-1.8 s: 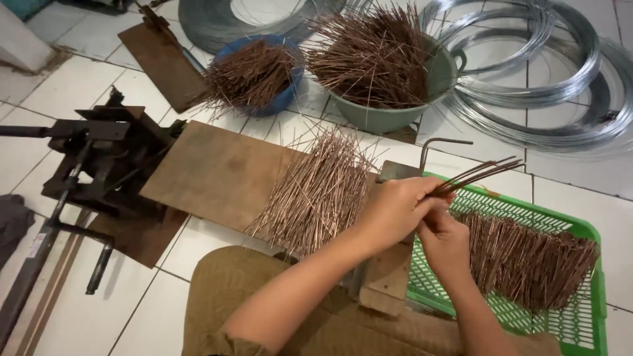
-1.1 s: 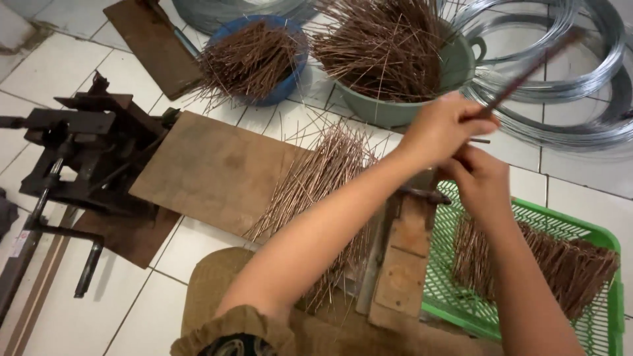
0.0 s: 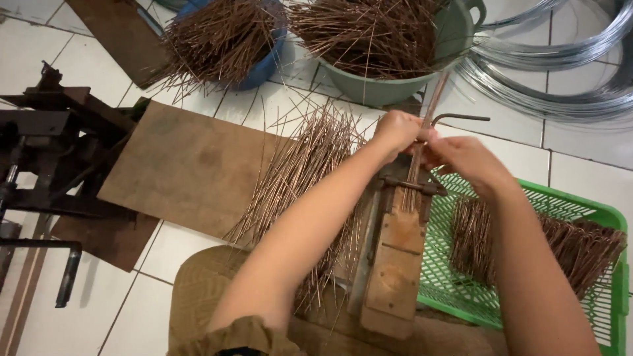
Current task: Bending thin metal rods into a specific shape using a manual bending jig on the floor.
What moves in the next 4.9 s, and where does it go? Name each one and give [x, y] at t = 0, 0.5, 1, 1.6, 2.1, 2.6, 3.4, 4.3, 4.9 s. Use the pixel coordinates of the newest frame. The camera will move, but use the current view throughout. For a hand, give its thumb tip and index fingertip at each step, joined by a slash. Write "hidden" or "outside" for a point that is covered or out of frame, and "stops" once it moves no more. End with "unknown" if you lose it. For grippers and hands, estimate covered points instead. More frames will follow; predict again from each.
bending jig lever handle: [440, 118] [440, 118] [440, 118] [440, 118] [440, 118] [450, 96] [478, 300] [556, 196] [435, 123]
small bundle of copper rods: [422, 140] [416, 159] [414, 163] [418, 167] [420, 165] [419, 159] [403, 237] [402, 237] [399, 231]
left hand: [430, 128]/[429, 127] [425, 160]/[416, 157] [423, 165]/[411, 170] [411, 215]/[375, 169] [410, 217]/[371, 176] [408, 209]/[372, 174] [410, 207]/[359, 175] [411, 215]/[364, 173] [407, 211]/[395, 172]
right hand: [427, 130]/[423, 152] [418, 132]/[422, 133] [415, 133]/[418, 133] [415, 135]/[418, 131] [448, 108]/[468, 109] [459, 88]/[497, 68] outside [568, 230]/[581, 240] [436, 127]/[445, 111]

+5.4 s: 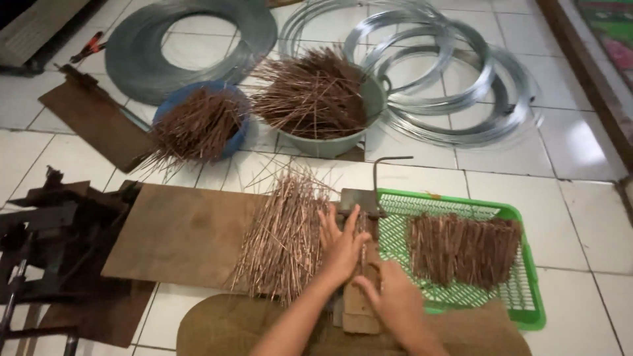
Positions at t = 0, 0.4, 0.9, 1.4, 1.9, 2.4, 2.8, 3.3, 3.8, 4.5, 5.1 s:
small bundle of copper rods: [363, 247] [370, 246] [377, 246] [356, 217] [413, 208] [420, 246] [417, 241] [412, 238] stops
small bundle of copper rods: hidden hidden hidden hidden hidden hidden hidden hidden hidden [271, 218] [247, 177]
left hand: [368, 233]/[357, 204] [375, 230]/[365, 212] [380, 228]/[369, 211] [368, 223]/[340, 201] [369, 221]/[337, 199] [309, 235]/[308, 223] [292, 242]/[270, 250] [306, 235]/[280, 233] [288, 239]/[285, 235] [281, 235]/[282, 231] [234, 187]/[276, 184]
right hand: [355, 280]/[369, 271] [376, 271]/[374, 263] [383, 269]/[381, 260] [367, 234]/[364, 234] [413, 227]/[409, 224] [420, 260]/[423, 267] [419, 251]/[422, 269] [404, 251]/[412, 269] [400, 251]/[409, 265] [395, 253]/[403, 252] [393, 253]/[399, 252]

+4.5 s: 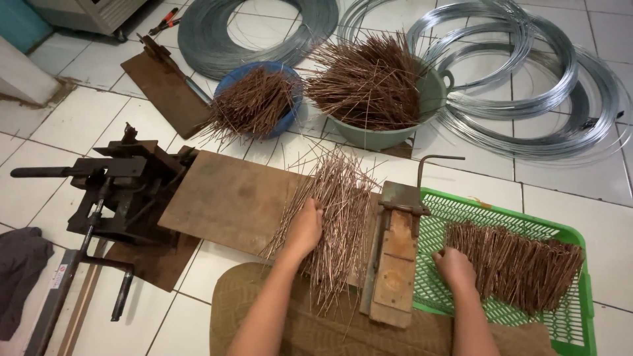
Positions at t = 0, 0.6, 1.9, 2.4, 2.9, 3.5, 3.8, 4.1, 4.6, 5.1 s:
small bundle of copper rods: [315, 198] [302, 151] [393, 232] [393, 234] [399, 241] [402, 234] [396, 240] [397, 246] [397, 250] [394, 235]
left hand: [322, 215]/[322, 212] [289, 159]/[328, 163] [395, 219]/[391, 196] [397, 228]/[396, 207] [400, 233]/[398, 214] [402, 237]/[401, 213] [402, 239]/[404, 217] [401, 240]/[405, 223] [398, 237]/[400, 220] [411, 253]/[414, 231]
right hand: [431, 256]/[439, 258] [430, 256]/[435, 256] [418, 267]/[409, 264] [430, 274]/[419, 269] [432, 280]/[422, 273] [432, 284]/[424, 278] [424, 294]/[420, 283] [431, 298]/[419, 284] [442, 294]/[429, 280] [424, 302]/[417, 292]

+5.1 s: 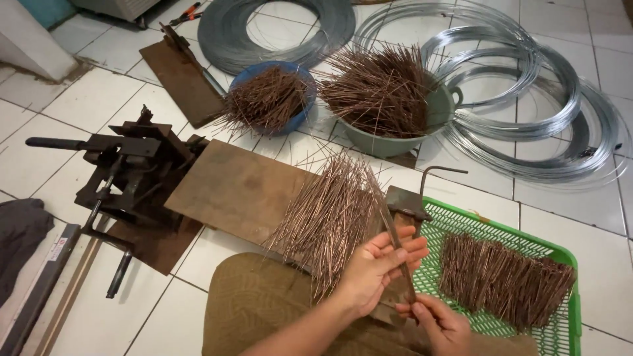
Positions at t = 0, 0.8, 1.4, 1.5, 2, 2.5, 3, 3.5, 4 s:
small bundle of copper rods: [394, 237] [414, 246] [433, 204] [435, 208] [449, 140] [428, 157] [412, 200] [410, 205] [410, 206]
left hand: [409, 254]/[415, 234] [415, 243]/[415, 226] [435, 216]/[441, 210] [436, 218]/[441, 211] [451, 152]/[450, 146] [434, 154]/[434, 154] [417, 191]/[420, 190] [416, 197]/[415, 200] [416, 198]/[411, 202]
right hand: [416, 306]/[410, 296] [410, 249]/[411, 236] [411, 231]/[409, 231] [412, 233]/[412, 233] [418, 179]/[415, 179] [413, 181]/[408, 183] [421, 167]/[418, 172] [414, 175]/[414, 174] [414, 177]/[414, 173]

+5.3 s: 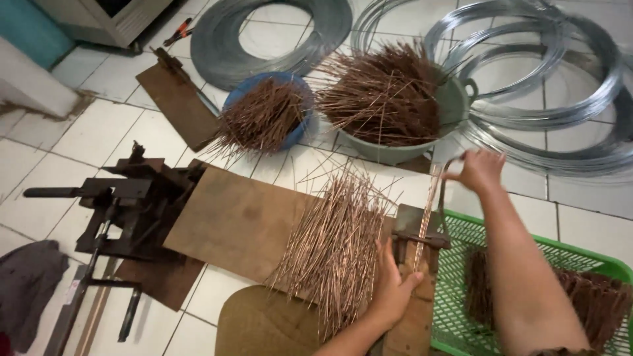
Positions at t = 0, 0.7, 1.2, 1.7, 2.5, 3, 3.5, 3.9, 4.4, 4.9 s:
bending jig lever handle: [443, 178] [499, 215] [494, 226] [490, 235] [441, 181] stops
small bundle of copper rods: [426, 218] [419, 253] [421, 276] [418, 285] [419, 277] [423, 271] [436, 268] [421, 214] [486, 279] [479, 276]
left hand: [423, 272]/[387, 238] [420, 262]/[389, 232] [424, 259]/[391, 230] [422, 265]/[382, 233] [420, 261]/[387, 229] [432, 269]/[397, 226] [428, 267]/[416, 235] [423, 268]/[403, 235] [406, 263]/[392, 235] [344, 246]/[327, 236]
right hand: [437, 175]/[461, 163] [523, 259]/[572, 289] unknown

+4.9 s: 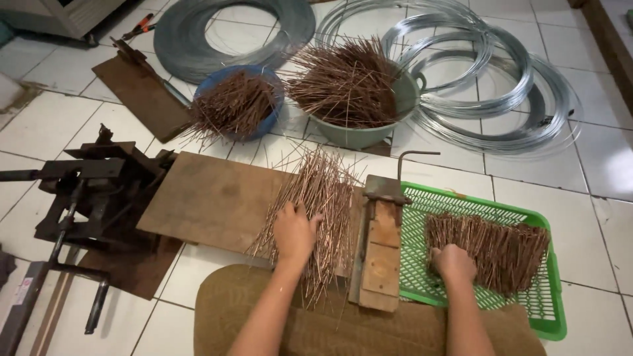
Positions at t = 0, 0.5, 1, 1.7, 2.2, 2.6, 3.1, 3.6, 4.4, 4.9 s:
small bundle of copper rods: hidden hidden hidden [284, 196] [327, 151] [391, 176] [375, 206] [377, 195] [407, 211] [421, 187]
left hand: [320, 217]/[303, 211] [304, 213]/[298, 211] [310, 196]/[298, 202] [289, 202]/[287, 201] [352, 173]/[354, 172] [393, 196]/[398, 191] [383, 204]/[382, 194] [399, 215]/[406, 200] [421, 239]/[435, 227] [424, 207]/[430, 199]
right hand: [435, 252]/[441, 270] [421, 246]/[429, 248] [418, 246]/[425, 247] [417, 248]/[424, 247] [422, 237]/[424, 234] [427, 232]/[427, 228] [400, 245]/[387, 243] [401, 256]/[394, 247] [413, 269]/[401, 275] [398, 222]/[397, 213]

